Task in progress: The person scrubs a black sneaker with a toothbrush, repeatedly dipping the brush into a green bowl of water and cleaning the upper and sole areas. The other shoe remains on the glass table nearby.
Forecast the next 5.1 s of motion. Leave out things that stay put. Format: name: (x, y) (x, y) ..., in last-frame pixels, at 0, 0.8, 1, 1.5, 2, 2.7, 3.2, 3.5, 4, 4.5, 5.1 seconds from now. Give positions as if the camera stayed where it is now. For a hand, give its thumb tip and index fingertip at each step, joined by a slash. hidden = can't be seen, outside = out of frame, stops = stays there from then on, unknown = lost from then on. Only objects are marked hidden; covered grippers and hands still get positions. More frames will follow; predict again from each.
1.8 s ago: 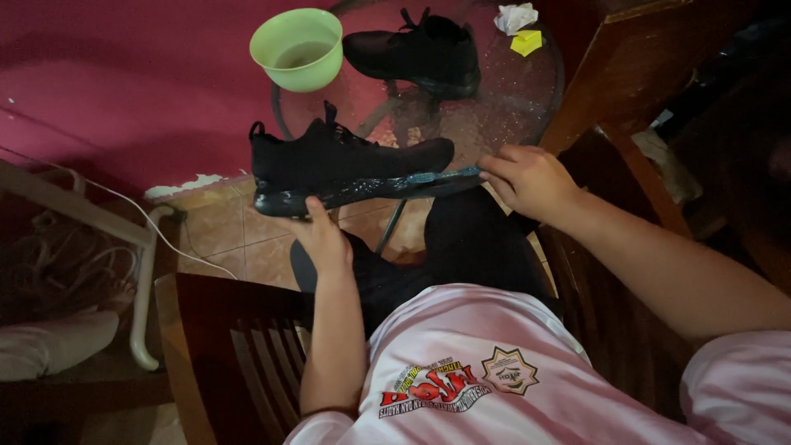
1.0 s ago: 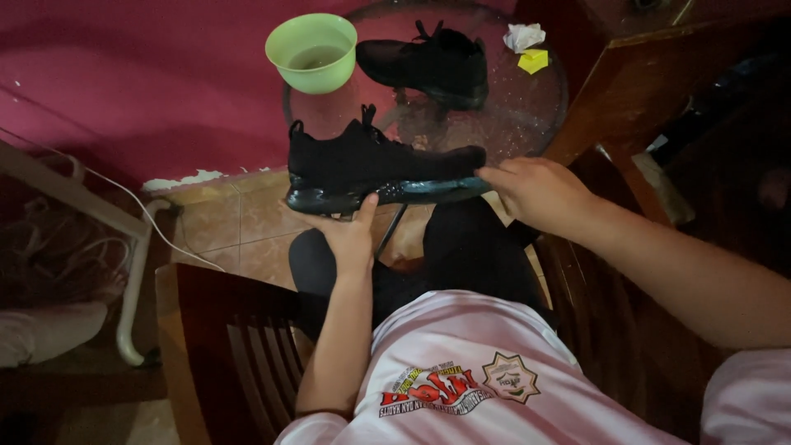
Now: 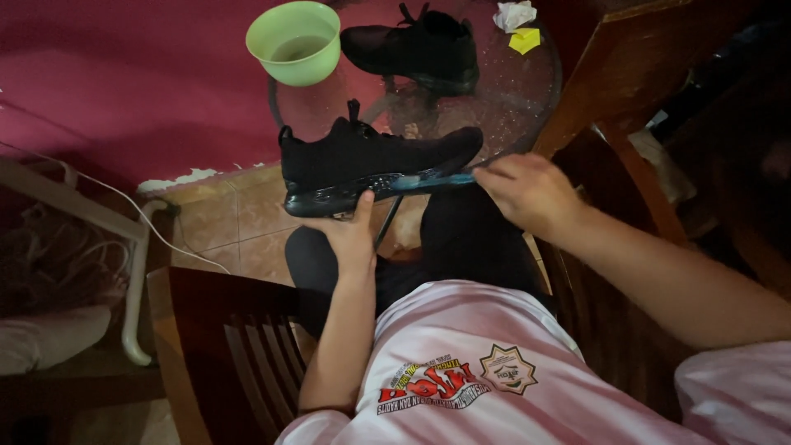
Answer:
blue toothbrush: (445, 179) (451, 180) (490, 162) (445, 181) (456, 181) (475, 173) (453, 179) (479, 171) (478, 167) (488, 163) (463, 178)
left hand: (377, 190)/(293, 202) (376, 187)/(287, 205) (372, 193)/(294, 210) (373, 187)/(286, 207) (379, 190)/(288, 209) (375, 192)/(290, 214) (382, 193)/(289, 212) (367, 188)/(292, 216) (376, 193)/(297, 220) (385, 193)/(298, 211) (391, 191)/(306, 205)
right hand: (489, 182)/(476, 175) (499, 176)/(486, 175) (540, 155)/(534, 159) (494, 182)/(480, 175) (507, 176)/(491, 173) (523, 167)/(507, 170) (503, 186)/(489, 175) (526, 171)/(518, 168) (528, 161)/(516, 160) (543, 163)/(527, 157) (513, 174)/(498, 173)

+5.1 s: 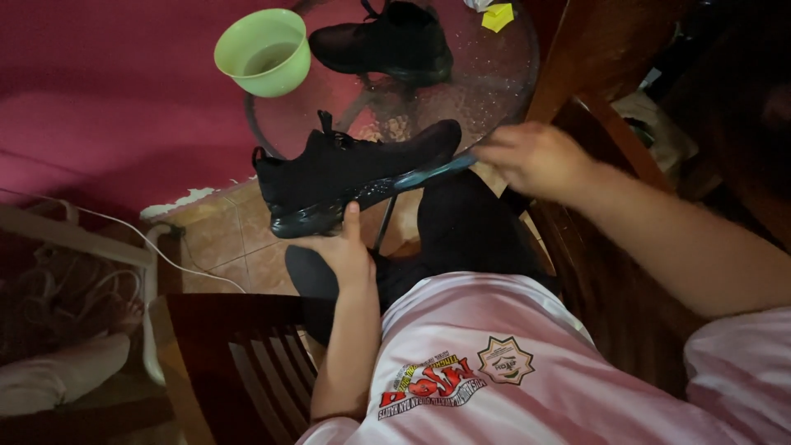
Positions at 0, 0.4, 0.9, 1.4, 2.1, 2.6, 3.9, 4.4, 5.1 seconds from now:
black sneaker: (353, 174) (353, 170) (350, 172) (351, 171) (356, 172) (354, 173) (351, 174) (346, 172) (392, 157)
blue toothbrush: (445, 168) (464, 149) (495, 122) (493, 128) (478, 144) (454, 167) (503, 117) (496, 120) (490, 119)
left hand: (375, 190)/(292, 214) (366, 192)/(285, 222) (345, 200)/(277, 220) (358, 195)/(281, 225) (363, 197)/(276, 226) (363, 197)/(281, 225) (357, 193)/(278, 219) (344, 194)/(279, 215) (355, 172)/(302, 171)
right hand: (495, 158)/(480, 159) (515, 139)/(498, 140) (538, 118)/(521, 113) (533, 119)/(519, 123) (527, 130)/(514, 132) (504, 154)/(491, 155) (540, 108)/(530, 112) (531, 116)/(522, 117) (492, 172)/(491, 125)

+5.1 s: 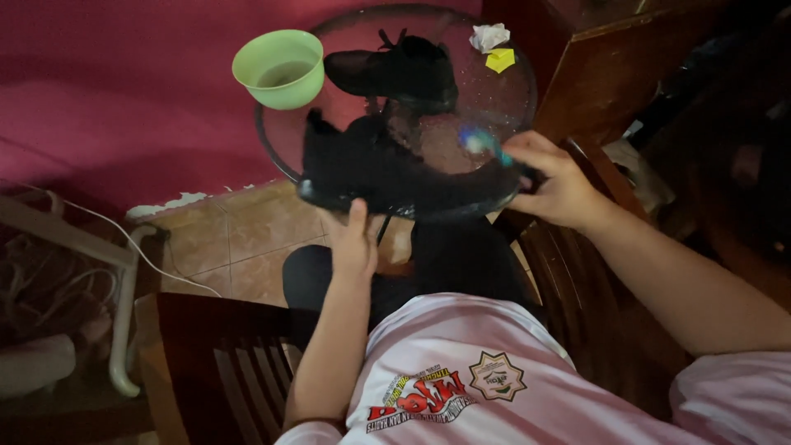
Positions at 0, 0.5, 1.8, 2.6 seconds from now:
black sneaker: (398, 177) (407, 178) (388, 193) (383, 194)
blue toothbrush: (492, 150) (505, 192) (493, 214) (461, 229)
left hand: (361, 187)/(308, 182) (371, 194)/(328, 183) (431, 247)/(408, 226) (428, 249)/(411, 222)
right hand: (491, 199)/(493, 155) (478, 211)/(479, 196) (524, 194)/(513, 188) (490, 213)/(476, 203)

